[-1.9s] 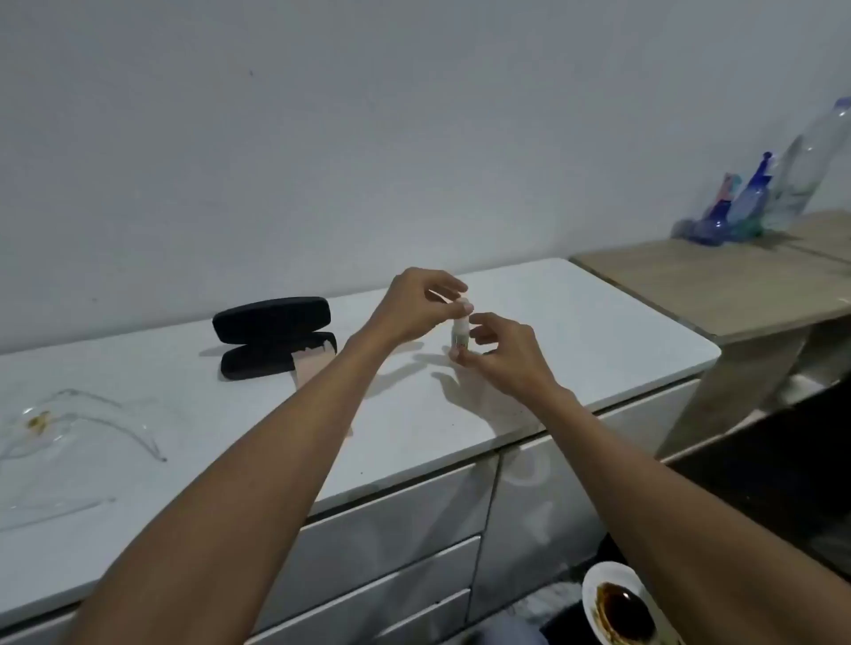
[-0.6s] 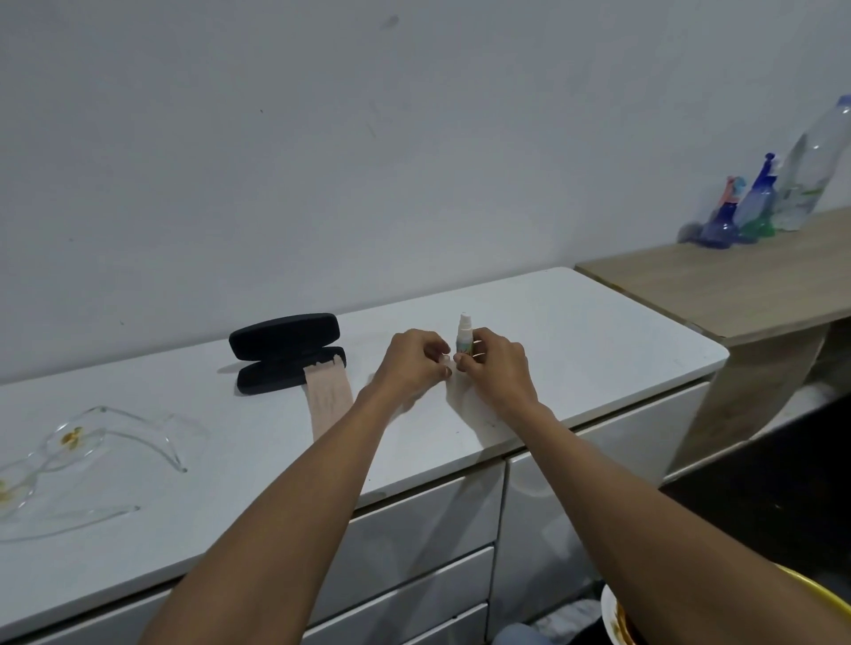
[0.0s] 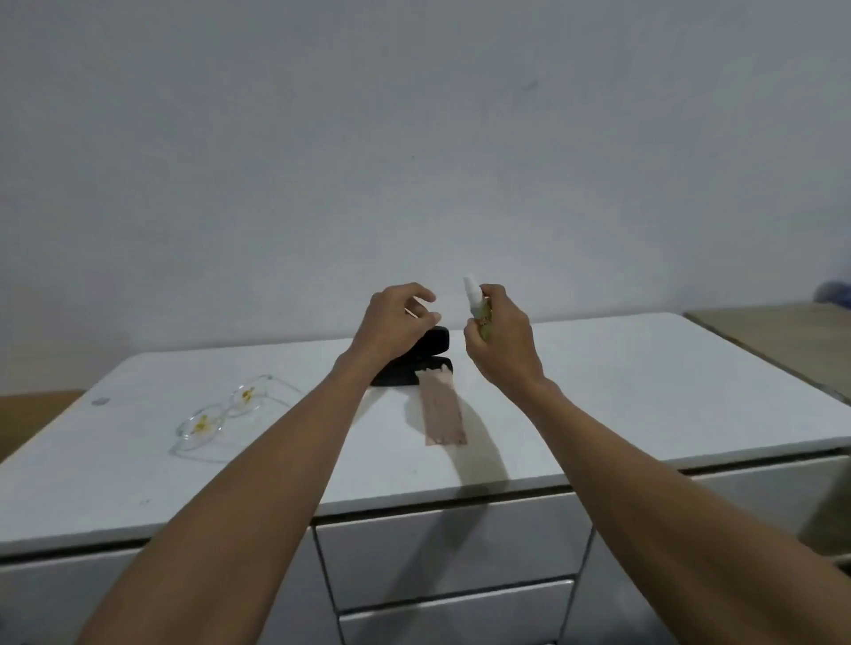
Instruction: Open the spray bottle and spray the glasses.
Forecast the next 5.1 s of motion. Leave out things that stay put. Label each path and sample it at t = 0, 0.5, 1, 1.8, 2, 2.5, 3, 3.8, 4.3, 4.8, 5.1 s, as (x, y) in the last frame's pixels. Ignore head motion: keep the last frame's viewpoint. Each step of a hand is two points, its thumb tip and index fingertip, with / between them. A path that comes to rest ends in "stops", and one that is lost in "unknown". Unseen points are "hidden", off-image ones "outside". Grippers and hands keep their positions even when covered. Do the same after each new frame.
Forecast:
small spray bottle with green label: (477, 306) (300, 345) (292, 352) (320, 371) (309, 366) (307, 359) (299, 347) (292, 338) (251, 351) (281, 341) (330, 339)
clear-framed glasses: (226, 412) (226, 412) (226, 405) (229, 355) (239, 350) (253, 348) (257, 345) (265, 339) (268, 329) stops
left hand: (436, 317)/(434, 306) (188, 415)/(214, 392) (181, 430)/(189, 417) (169, 375)/(173, 372) (176, 368)/(181, 364) (191, 368)/(197, 364) (198, 369)/(202, 364) (208, 360)/(211, 352) (211, 353)/(213, 346) (209, 354)/(209, 347) (202, 350)/(202, 345)
right hand: (478, 323)/(478, 296) (310, 365)/(293, 310) (301, 371)/(285, 316) (320, 371)/(308, 345) (309, 367)/(296, 339) (305, 360)/(291, 331) (300, 344)/(288, 320) (296, 339)/(290, 313) (254, 354)/(242, 322) (284, 341)/(280, 312) (336, 330)/(329, 317)

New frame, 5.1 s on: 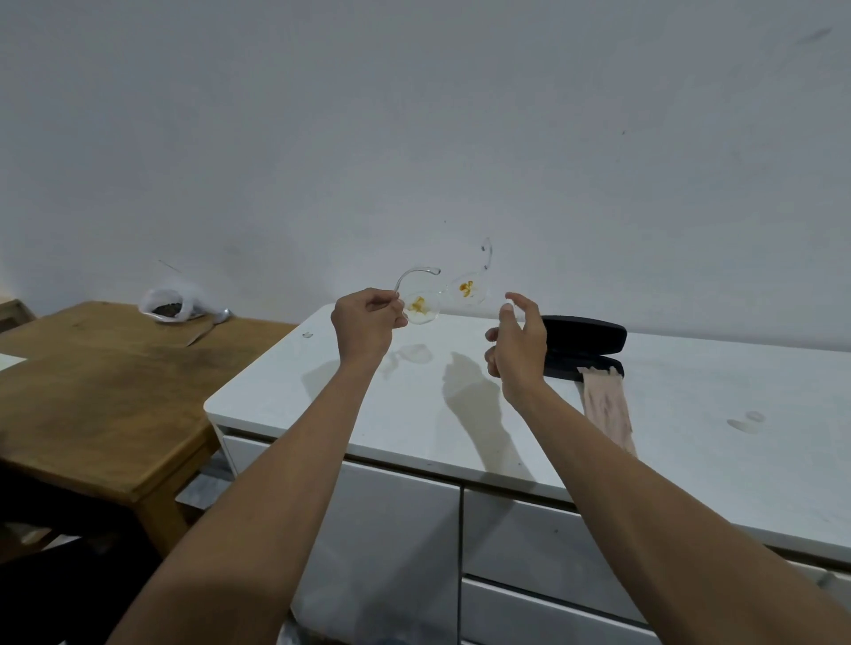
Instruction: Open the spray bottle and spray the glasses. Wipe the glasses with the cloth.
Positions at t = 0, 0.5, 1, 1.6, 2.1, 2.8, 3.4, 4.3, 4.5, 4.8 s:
small spray bottle with green label: (509, 317) (504, 325) (460, 332) (542, 315) (754, 371) (804, 429) stops
clear-framed glasses: (443, 295) (452, 297) (462, 290) (459, 301) (518, 314) (547, 321) (507, 325) (507, 322) (512, 318) (505, 326)
peach cleaning cloth: (608, 407) (608, 407) (608, 407) (608, 407) (608, 407) (608, 407) (604, 405) (538, 331) (535, 324) (525, 340)
left hand: (395, 307)/(395, 302) (405, 308)/(403, 302) (415, 300)/(413, 293) (412, 311)/(412, 304) (467, 322)/(468, 315) (492, 325)/(495, 318) (458, 332)/(456, 325) (458, 331)/(460, 324) (461, 325)/(462, 319) (455, 332)/(454, 328)
right hand: (512, 309)/(506, 295) (502, 311)/(495, 297) (459, 319)/(448, 307) (530, 315)/(530, 310) (731, 366)/(751, 354) (788, 397)/outside (608, 426)/(589, 418) (545, 319)/(544, 316) (537, 310)/(539, 308) (525, 326)/(527, 325)

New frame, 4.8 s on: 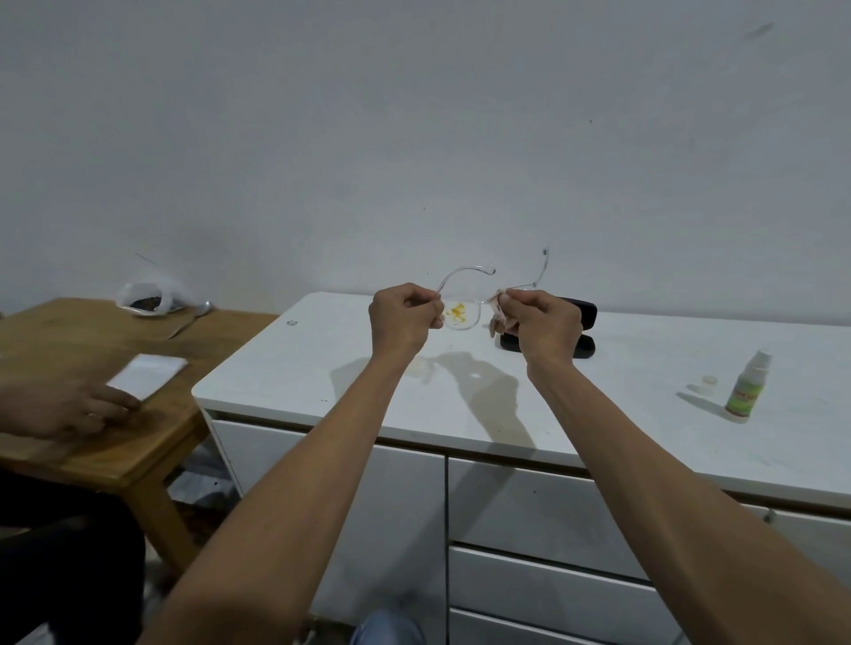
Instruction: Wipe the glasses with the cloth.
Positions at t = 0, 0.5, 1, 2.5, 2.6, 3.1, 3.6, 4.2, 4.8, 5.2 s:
clear-framed glasses: (483, 303) (493, 289) (472, 308) (500, 277) (496, 277) (486, 314) (459, 303) (470, 282) (460, 293) (473, 261)
peach cleaning cloth: (501, 315) (509, 285) (494, 323) (512, 270) (509, 275) (504, 331) (497, 325) (440, 310) (430, 331) (446, 281)
left hand: (436, 310)/(435, 306) (447, 299)/(446, 296) (423, 315)/(423, 312) (457, 292)/(457, 292) (452, 290)/(453, 288) (438, 321)/(435, 321) (413, 315)/(413, 317) (428, 309)/(428, 306) (413, 314)/(413, 312) (437, 293)/(436, 298)
right hand: (502, 302)/(503, 301) (515, 273)/(521, 274) (495, 313)/(498, 313) (515, 264)/(524, 266) (507, 270)/(516, 271) (510, 309)/(513, 314) (508, 314)/(501, 330) (452, 299)/(453, 299) (432, 321)/(433, 322) (452, 277)/(455, 278)

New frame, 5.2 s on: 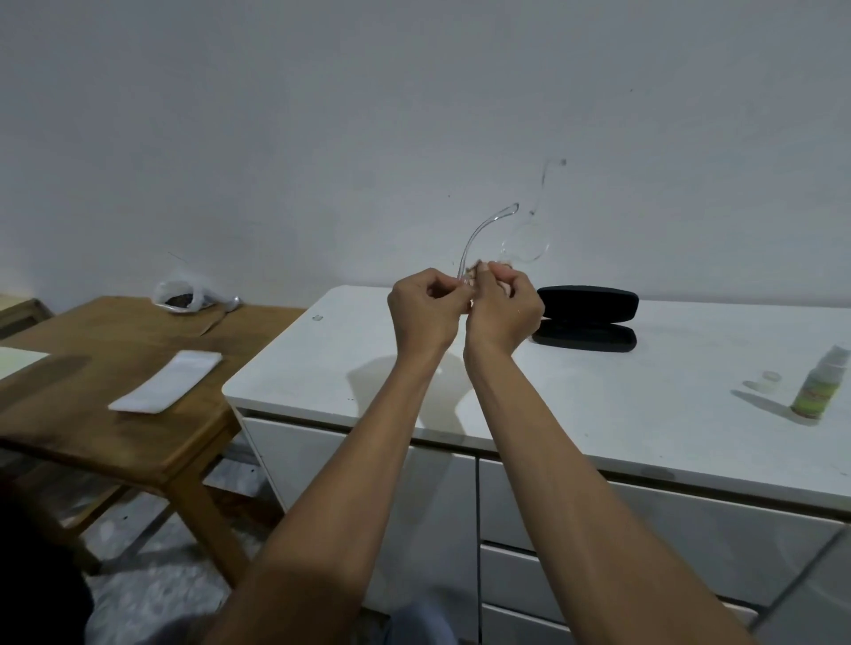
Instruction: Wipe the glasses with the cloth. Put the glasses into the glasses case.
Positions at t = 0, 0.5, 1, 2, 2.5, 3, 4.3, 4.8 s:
clear-framed glasses: (503, 253) (489, 275) (512, 251) (507, 273) (505, 282) (507, 296) (398, 336) (409, 336)
peach cleaning cloth: (473, 275) (454, 315) (480, 273) (469, 297) (462, 317) (473, 332) (492, 299) (521, 277)
left hand: (465, 288)/(463, 294) (444, 298)/(443, 293) (465, 288)/(468, 293) (452, 298)/(457, 292) (455, 302)/(457, 294) (450, 312)/(456, 308) (351, 344)/(361, 333) (491, 291)/(482, 295)
right hand: (480, 270)/(483, 271) (458, 305)/(461, 305) (491, 276)/(490, 276) (481, 293)/(480, 296) (465, 306)/(467, 307) (474, 321)/(478, 322) (490, 292)/(487, 297) (519, 268)/(513, 269)

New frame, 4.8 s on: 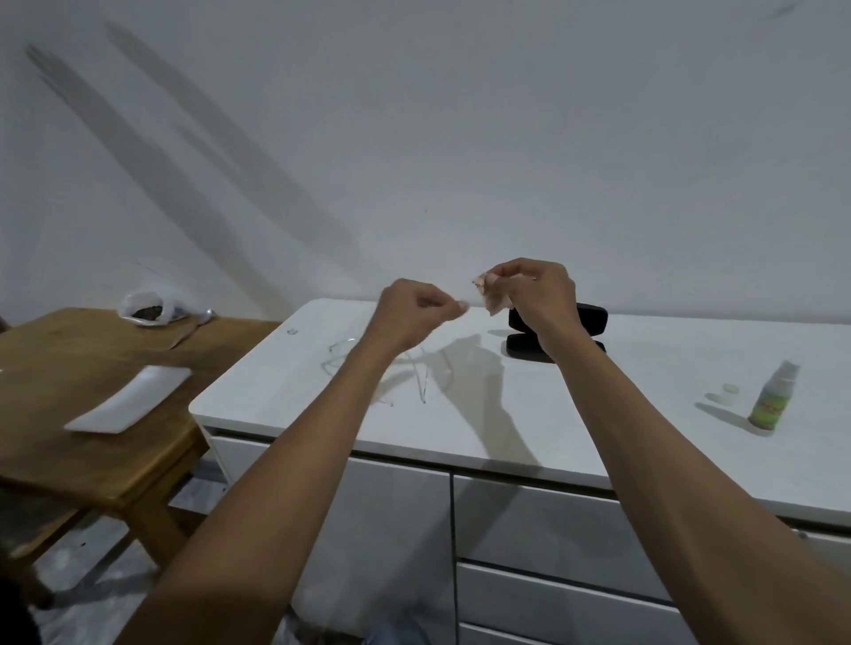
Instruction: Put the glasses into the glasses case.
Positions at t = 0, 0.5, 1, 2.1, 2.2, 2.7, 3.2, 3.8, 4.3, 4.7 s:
peach cleaning cloth: (493, 293) (549, 328) (557, 325) (553, 316) (553, 313) (549, 397) (552, 409) stops
left hand: (465, 307)/(456, 310) (557, 269)/(546, 272) (573, 255)/(560, 263) (516, 274)/(516, 272) (516, 272)/(516, 270) (504, 418)/(512, 412) (517, 378)/(509, 389) (519, 364)/(519, 359) (502, 356)/(510, 358) (506, 352)/(500, 351)
right hand: (491, 284)/(485, 285) (564, 254)/(560, 250) (573, 264)/(566, 264) (617, 273)/(609, 279) (617, 275)/(610, 280) (601, 414)/(597, 420) (608, 387)/(614, 401) (576, 372)/(576, 368) (576, 359)/(586, 369) (604, 364)/(595, 361)

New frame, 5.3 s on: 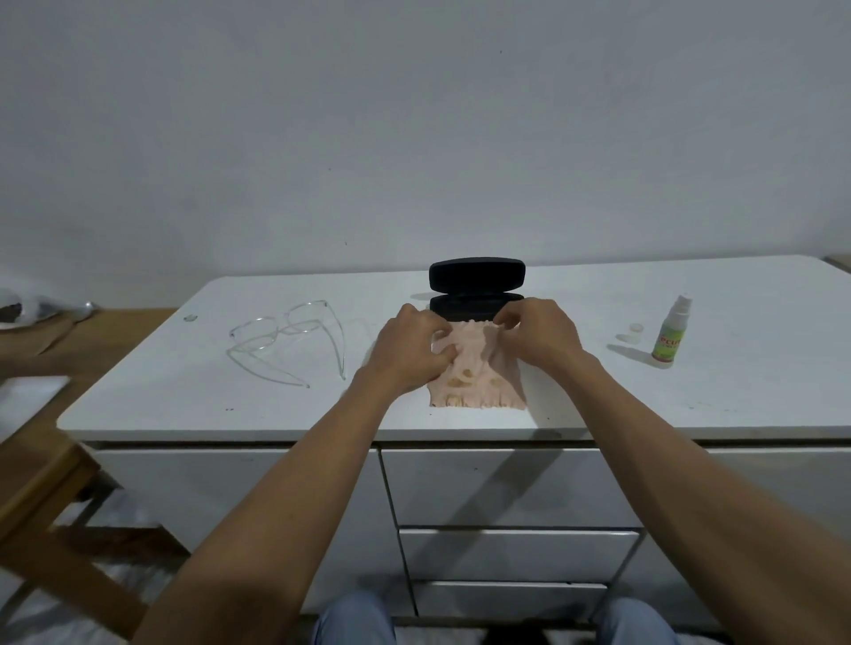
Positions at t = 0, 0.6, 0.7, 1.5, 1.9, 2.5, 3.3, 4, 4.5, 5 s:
clear-framed glasses: (283, 332) (283, 332) (283, 332) (283, 332) (274, 330) (340, 302) (472, 356) stops
left hand: (455, 344)/(448, 335) (455, 378)/(442, 346) (455, 379)/(440, 345) (219, 370)/(242, 345) (240, 368)/(236, 360) (287, 284)/(290, 280) (434, 336)/(433, 332) (413, 330)/(423, 327) (439, 333)/(441, 333) (421, 333)/(433, 326)
right hand: (509, 333)/(499, 330) (480, 386)/(481, 346) (484, 388)/(484, 346) (349, 334)/(322, 329) (351, 337)/(331, 334) (396, 253)/(380, 246) (536, 307)/(515, 301) (530, 324)/(520, 323) (501, 335)/(505, 332) (523, 327)/(502, 324)

